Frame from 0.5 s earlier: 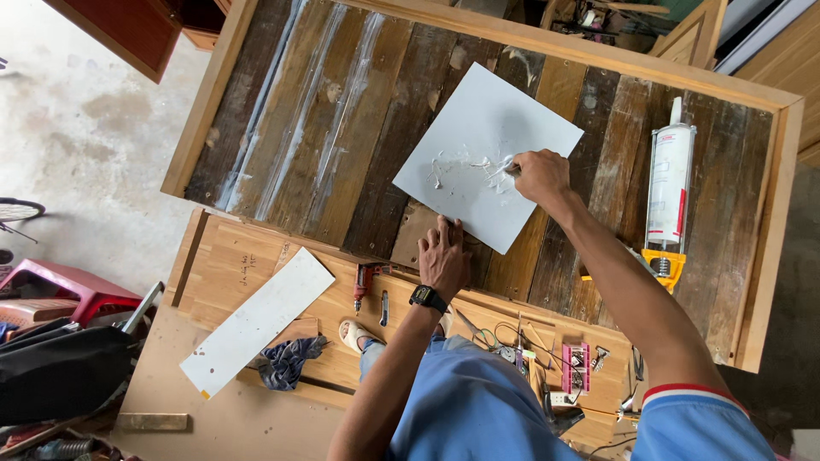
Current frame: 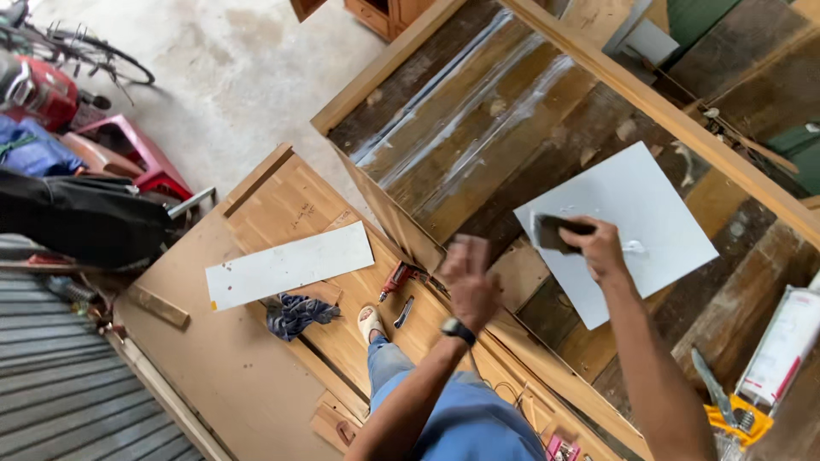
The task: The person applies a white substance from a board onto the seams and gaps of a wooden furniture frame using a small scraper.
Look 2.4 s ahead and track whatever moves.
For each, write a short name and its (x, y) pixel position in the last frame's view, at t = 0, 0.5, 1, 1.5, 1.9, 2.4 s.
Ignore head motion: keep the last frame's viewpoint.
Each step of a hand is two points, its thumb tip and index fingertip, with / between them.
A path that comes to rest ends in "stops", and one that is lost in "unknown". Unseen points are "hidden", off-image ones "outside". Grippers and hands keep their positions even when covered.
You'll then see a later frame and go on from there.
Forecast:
small dark scraper: (556, 233) (450, 184) (450, 185) (428, 199) (426, 201) (426, 206)
left hand: (495, 276)/(481, 241) (459, 250)/(418, 230) stops
right hand: (556, 233)/(566, 220) (476, 188)/(454, 189) (473, 182)/(450, 184) (450, 204)/(433, 202) (447, 204)/(429, 205) (444, 208)/(425, 208)

